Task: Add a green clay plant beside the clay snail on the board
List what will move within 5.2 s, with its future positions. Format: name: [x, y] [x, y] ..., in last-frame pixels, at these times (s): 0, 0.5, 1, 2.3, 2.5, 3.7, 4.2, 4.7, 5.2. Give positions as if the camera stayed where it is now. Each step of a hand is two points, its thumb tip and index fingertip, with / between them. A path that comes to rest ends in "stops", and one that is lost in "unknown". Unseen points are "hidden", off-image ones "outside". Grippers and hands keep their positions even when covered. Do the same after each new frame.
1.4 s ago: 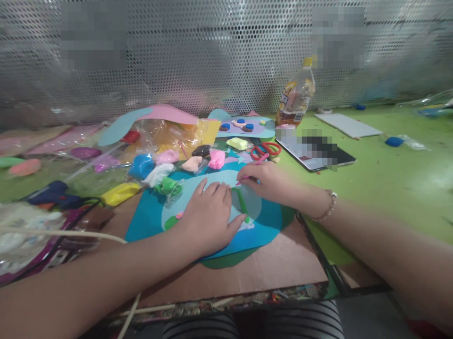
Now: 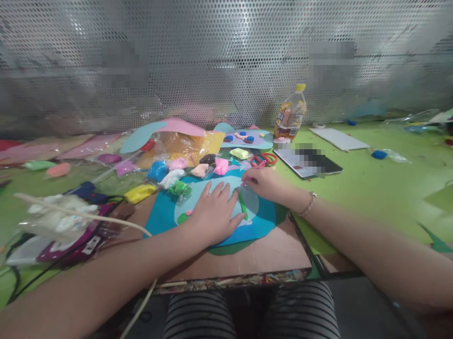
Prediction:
green clay in clear wrapper: [180, 191] [180, 191] [197, 173] [214, 196] [214, 196] [220, 193] [223, 197] [219, 194] [216, 192]
pink sculpting tool: [247, 181] [250, 179] [251, 174] [243, 183] [243, 184] hidden [237, 175] [244, 172] [256, 153]
left hand: [244, 214]/[238, 192] [178, 180]/[193, 161] [192, 183]/[198, 171] [223, 208]/[229, 192] [223, 207]/[229, 190] [225, 199]/[220, 188] [227, 202]/[218, 197] [225, 200]/[218, 188] [222, 197]/[218, 184]
right hand: [250, 181]/[243, 184] [253, 179]/[245, 182] [253, 178]/[240, 182] [241, 186]/[234, 185] [240, 187]/[232, 189] [232, 193]/[226, 187] [234, 198]/[230, 198] [234, 191]/[232, 192] [246, 180]/[245, 180]

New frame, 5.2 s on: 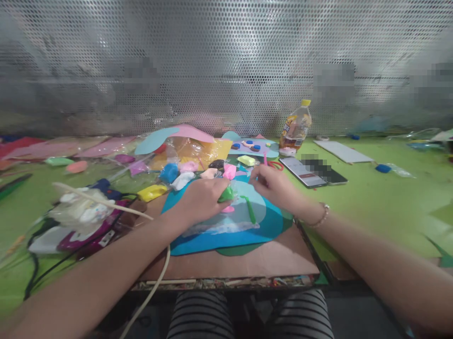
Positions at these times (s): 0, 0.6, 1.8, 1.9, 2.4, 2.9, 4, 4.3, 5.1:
green clay in clear wrapper: [226, 194] [225, 191] [205, 179] [206, 179] hidden hidden hidden hidden hidden
pink sculpting tool: [265, 159] [251, 174] [242, 174] stops
left hand: [231, 199]/[227, 187] [228, 197]/[226, 185] [206, 183]/[200, 171] [206, 180]/[202, 171] [219, 179]/[217, 169] [223, 182]/[221, 166] [222, 180]/[221, 170] [223, 181]/[222, 173] [224, 182]/[220, 181]
right hand: [255, 183]/[254, 184] [249, 191]/[234, 190] [253, 188]/[246, 190] [252, 188]/[249, 189] [253, 182]/[247, 185] [252, 182]/[250, 187] [250, 192]/[252, 191] [252, 187]/[244, 184] [250, 188]/[243, 184]

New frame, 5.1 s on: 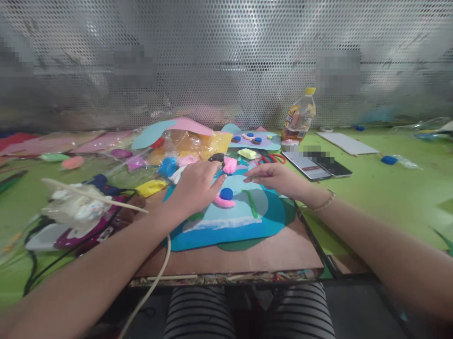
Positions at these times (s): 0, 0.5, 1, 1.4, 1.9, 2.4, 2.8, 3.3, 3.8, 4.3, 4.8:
small green clay piece: [246, 179] [252, 179] [252, 181] [253, 180] [253, 181] [250, 180] [249, 186] stops
left hand: [224, 176]/[220, 175] [224, 176]/[223, 170] [225, 178]/[224, 170] [225, 177]/[224, 171] [226, 178]/[224, 172] [225, 177]/[224, 172] [226, 179]/[225, 173] [226, 178]/[224, 174] [226, 179]/[223, 177] [230, 185]/[226, 180] [230, 185]/[226, 183]
right hand: [251, 182]/[244, 178] [249, 182]/[252, 182] [252, 182]/[250, 183] [250, 182]/[255, 183] [252, 185]/[254, 184] [251, 179]/[250, 185] [253, 186]/[250, 187] [251, 189]/[249, 192] [250, 189]/[248, 191] [256, 186]/[250, 187] [263, 190]/[251, 193]

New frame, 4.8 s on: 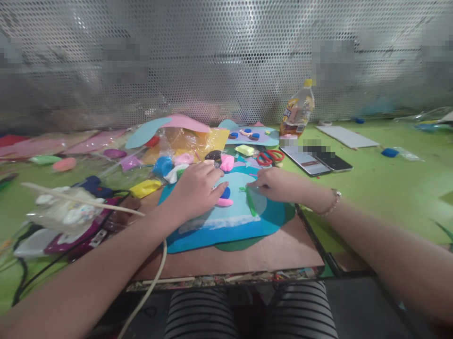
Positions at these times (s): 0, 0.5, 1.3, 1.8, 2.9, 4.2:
right hand: [262, 187]/[249, 190] [255, 191]/[259, 200] [258, 188]/[247, 190] [258, 186]/[246, 187] [261, 187]/[245, 188] [263, 188]/[250, 184]

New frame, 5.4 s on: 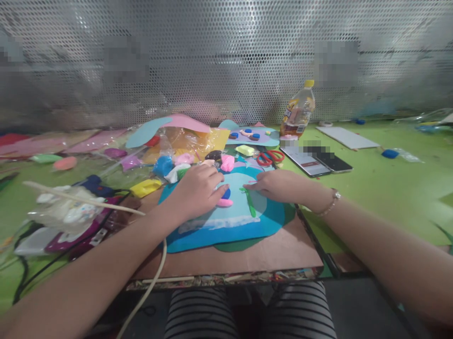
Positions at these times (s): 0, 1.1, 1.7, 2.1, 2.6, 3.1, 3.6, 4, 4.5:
pink sculpting tool: [241, 164] [256, 182] [255, 182] [254, 182] [254, 181] [255, 180] stops
left hand: [228, 187]/[222, 188] [230, 189]/[224, 189] [230, 188]/[224, 189] [230, 188]/[223, 189] [230, 189]/[223, 190] [237, 228]/[244, 205] stops
right hand: [258, 188]/[246, 189] [261, 176]/[251, 176] [259, 174]/[250, 179] [257, 174]/[249, 179] [259, 173]/[249, 178] [259, 172]/[250, 177] [259, 173]/[251, 179] stops

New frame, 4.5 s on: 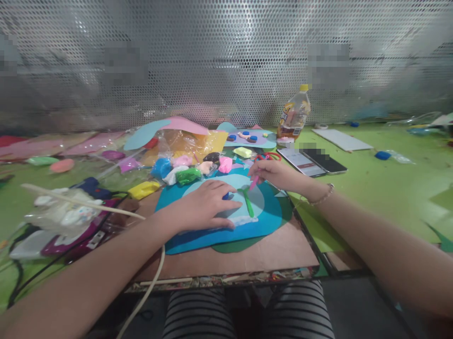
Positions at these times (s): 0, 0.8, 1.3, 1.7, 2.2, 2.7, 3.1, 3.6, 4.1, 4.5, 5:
pink sculpting tool: [255, 180] [254, 176] [253, 176] [253, 176] [252, 177] [254, 173] [255, 171] [257, 161] hidden hidden hidden
right hand: [258, 172]/[252, 179] [256, 173]/[249, 177] [253, 173]/[247, 177] [254, 173]/[248, 178] [254, 173]/[248, 178] [256, 173]/[249, 177] [258, 172]/[250, 176] [257, 172]/[246, 173] [262, 190]/[255, 196] [261, 188]/[255, 193] [259, 189]/[248, 190]

